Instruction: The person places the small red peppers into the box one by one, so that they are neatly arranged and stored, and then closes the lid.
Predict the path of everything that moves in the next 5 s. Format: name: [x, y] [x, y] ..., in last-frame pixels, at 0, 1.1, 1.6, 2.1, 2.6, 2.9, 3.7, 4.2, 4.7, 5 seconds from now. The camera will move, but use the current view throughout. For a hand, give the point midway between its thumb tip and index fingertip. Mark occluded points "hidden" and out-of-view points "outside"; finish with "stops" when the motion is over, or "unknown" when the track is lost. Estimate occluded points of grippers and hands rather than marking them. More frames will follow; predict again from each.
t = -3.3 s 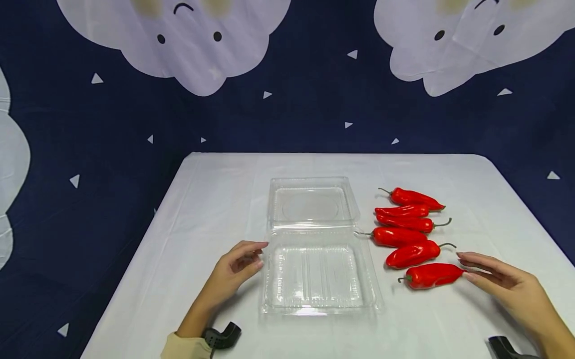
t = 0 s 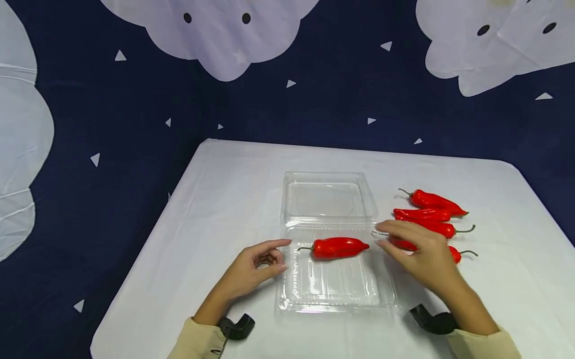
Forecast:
red pepper: hidden [430, 260] [430, 259] [437, 240] [359, 255] [339, 261] [329, 266] stops
right hand: [381, 239] [453, 255] [453, 254] [462, 242] [389, 249] [361, 262] [350, 269] [393, 246] [437, 241] [426, 245]

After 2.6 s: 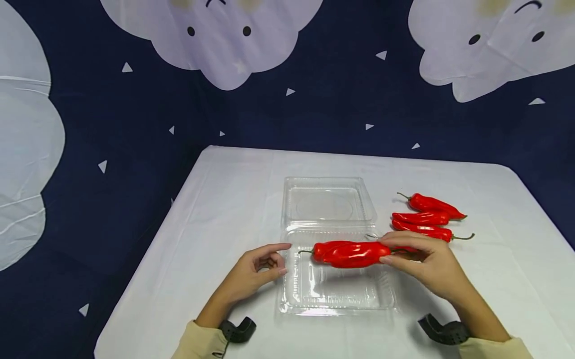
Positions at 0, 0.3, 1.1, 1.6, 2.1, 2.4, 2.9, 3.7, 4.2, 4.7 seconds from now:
red pepper: [358, 256] [338, 263] [328, 268] stops
red pepper: [410, 244] [410, 244] [410, 244] [410, 244] [410, 244] [409, 243] [405, 241] [440, 224] [385, 241] [338, 281]
right hand: [386, 251] [359, 264] [349, 271] [391, 248] [435, 243] [425, 247] [422, 249] [465, 235] [414, 248] [359, 281]

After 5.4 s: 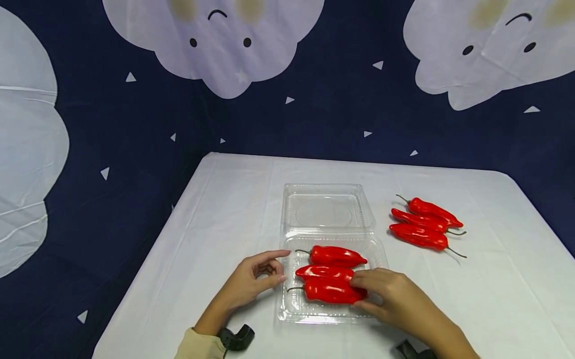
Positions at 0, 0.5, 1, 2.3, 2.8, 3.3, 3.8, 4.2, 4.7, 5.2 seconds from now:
red pepper: [334, 290] [336, 300] stops
red pepper: [420, 236] [420, 236] [420, 236] [417, 237] [418, 236] [422, 233] [410, 224] [376, 230] [353, 242] [339, 252]
right hand: [354, 297] [355, 299] [433, 243] [437, 242] [439, 242] [442, 240] [432, 231] [402, 236] [379, 247] [361, 258]

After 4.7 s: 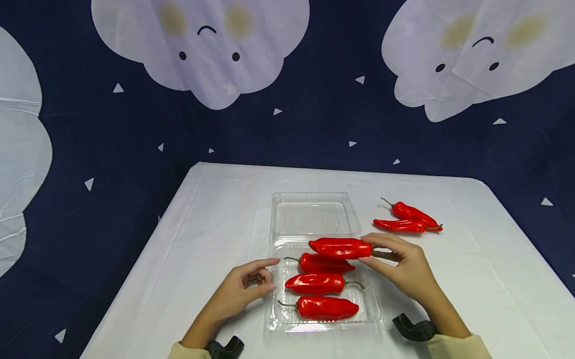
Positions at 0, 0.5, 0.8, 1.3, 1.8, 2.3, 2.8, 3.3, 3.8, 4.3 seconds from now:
red pepper: [341, 247] [328, 257] stops
right hand: [366, 252] [349, 263] [346, 264] [344, 263] [364, 253] [430, 224] [419, 229] [417, 232] stops

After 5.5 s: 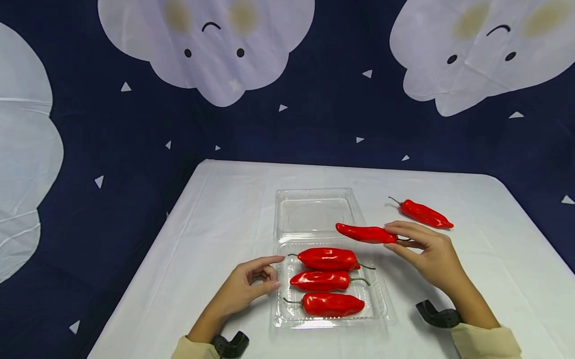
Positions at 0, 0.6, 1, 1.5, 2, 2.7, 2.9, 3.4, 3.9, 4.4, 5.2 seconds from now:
red pepper: [367, 234] [351, 244] [332, 262] [320, 277] [315, 277] [315, 283] stops
right hand: [390, 240] [375, 251] [354, 268] [341, 280] [343, 278] [433, 223] [457, 224] [455, 223] [446, 218] [442, 220] [445, 224]

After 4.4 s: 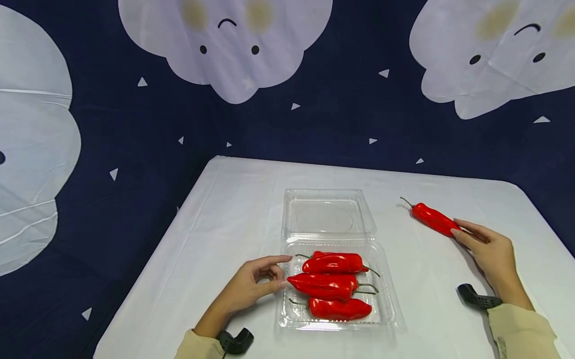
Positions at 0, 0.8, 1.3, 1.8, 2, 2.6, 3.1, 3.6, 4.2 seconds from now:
red pepper: [436, 220] [434, 226] [432, 223] [418, 223] [404, 229] [355, 274] [342, 298] [340, 302] [350, 305]
right hand: [457, 227] [459, 231] [460, 229] [449, 226] [438, 231] [388, 271] [372, 295] [365, 304] [379, 292]

